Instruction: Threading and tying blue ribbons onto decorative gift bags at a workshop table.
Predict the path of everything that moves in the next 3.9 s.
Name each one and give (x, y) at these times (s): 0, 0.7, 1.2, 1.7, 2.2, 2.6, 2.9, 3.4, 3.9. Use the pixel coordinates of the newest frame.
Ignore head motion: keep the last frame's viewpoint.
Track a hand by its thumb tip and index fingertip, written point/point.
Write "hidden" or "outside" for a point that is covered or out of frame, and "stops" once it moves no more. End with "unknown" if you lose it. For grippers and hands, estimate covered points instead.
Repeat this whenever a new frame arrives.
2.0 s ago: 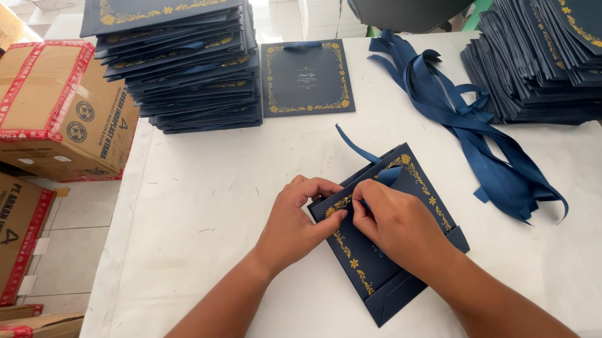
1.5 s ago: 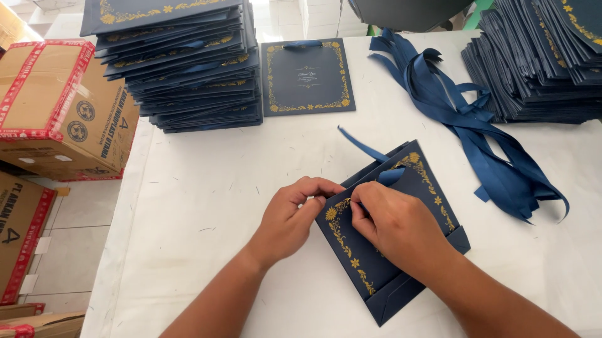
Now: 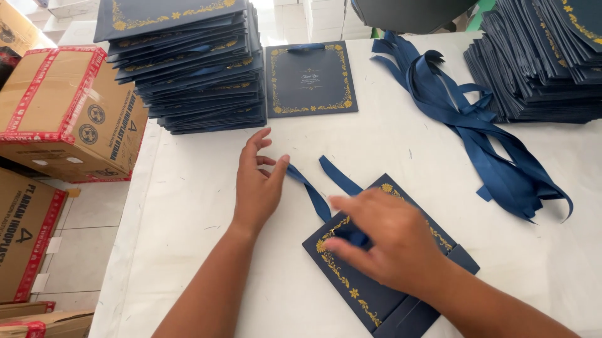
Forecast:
navy gift bag with gold floral print: (390, 258) (373, 269) (372, 271) (366, 267) (362, 267) stops
blue satin ribbon: (337, 205) (352, 223) (356, 224) (355, 219) (351, 207) (350, 209) (350, 211) (350, 214) (349, 206)
left hand: (285, 158)/(269, 130) (321, 234)/(314, 212) (320, 197)/(313, 207) (349, 221)/(344, 196) (338, 203)/(330, 209) (314, 180)/(302, 196) (319, 192)/(300, 204) (315, 187)/(308, 193) (322, 180)/(308, 192)
right hand: (323, 244)/(330, 203) (381, 203)/(390, 197) (370, 183)/(379, 188) (378, 189)/(385, 190) (361, 218)/(354, 203) (380, 165)/(387, 175) (373, 190)/(382, 197) (372, 176)/(377, 182) (367, 174)/(380, 184)

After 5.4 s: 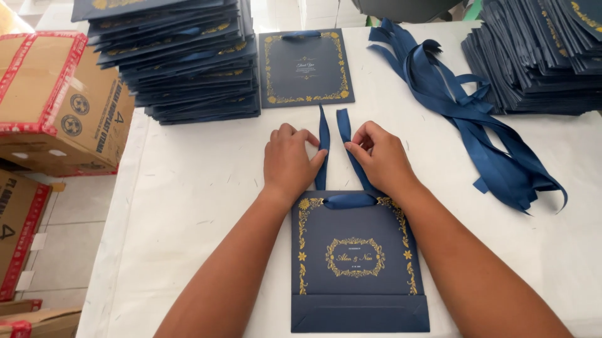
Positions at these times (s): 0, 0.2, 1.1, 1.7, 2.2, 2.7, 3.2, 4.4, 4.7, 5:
blue satin ribbon: (344, 183) (348, 171) (332, 174) (348, 170) (340, 165) (337, 170) (335, 172) (343, 167) stops
left hand: (323, 150)/(313, 146) (321, 149)/(319, 121) (326, 131)/(319, 126) (345, 143)/(347, 128) (326, 129)/(337, 122) (338, 149)/(345, 140) (336, 137)/(341, 138) (327, 129)/(336, 123) stops
right hand: (351, 147)/(356, 146) (347, 139)/(358, 109) (327, 157)/(327, 153) (346, 133)/(350, 132) (333, 136)/(334, 144) (326, 152)/(331, 158) (325, 158)/(324, 156) (335, 145)/(329, 151) stops

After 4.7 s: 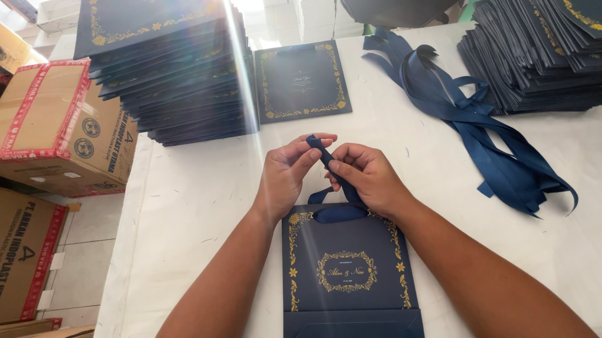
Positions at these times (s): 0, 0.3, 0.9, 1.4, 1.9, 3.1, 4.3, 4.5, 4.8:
navy gift bag with gold floral print: (349, 272) (349, 272) (349, 272) (349, 272) (349, 272) (357, 250) (349, 254) stops
blue satin ribbon: (339, 182) (340, 182) (342, 181) (341, 185) (339, 186) (326, 171) (316, 183) (317, 180) (319, 179)
left hand: (321, 147)/(331, 139) (319, 146)/(332, 138) (314, 150)/(338, 137) (332, 163)/(336, 142) (329, 152)/(337, 152) (313, 159)/(319, 166) (305, 181)/(309, 151) (312, 172)/(305, 135) (311, 174)/(303, 121)
right hand: (329, 161)/(326, 168) (329, 159)/(329, 166) (333, 155)/(333, 162) (328, 163)/(330, 170) (329, 161)/(331, 170) (326, 166)/(323, 166) (316, 181)/(315, 184) (322, 176)/(321, 182) (325, 175)/(324, 184)

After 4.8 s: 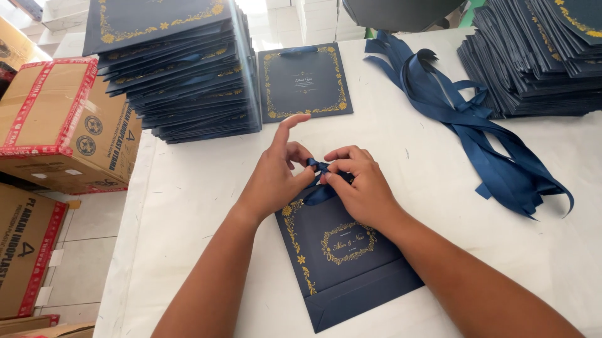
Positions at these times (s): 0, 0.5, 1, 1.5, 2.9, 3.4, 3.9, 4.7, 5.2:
blue satin ribbon: (321, 177) (324, 175) (327, 175) (332, 171) (333, 172) (334, 172) (333, 172) (332, 173) (338, 173)
left hand: (313, 172)/(306, 120) (320, 170)/(316, 128) (321, 172)/(325, 134) (318, 152)/(313, 126) (324, 151)/(326, 158) (326, 153)/(329, 160) (325, 154)/(328, 162) (327, 151)/(328, 149) (344, 174)/(340, 151)
right hand: (327, 174)/(326, 183) (332, 174)/(329, 180) (329, 166)/(335, 177) (342, 159)/(334, 154) (339, 162)/(335, 159) (340, 165)/(331, 163) (338, 161)/(328, 172) (336, 158)/(327, 167) (337, 153)/(333, 148)

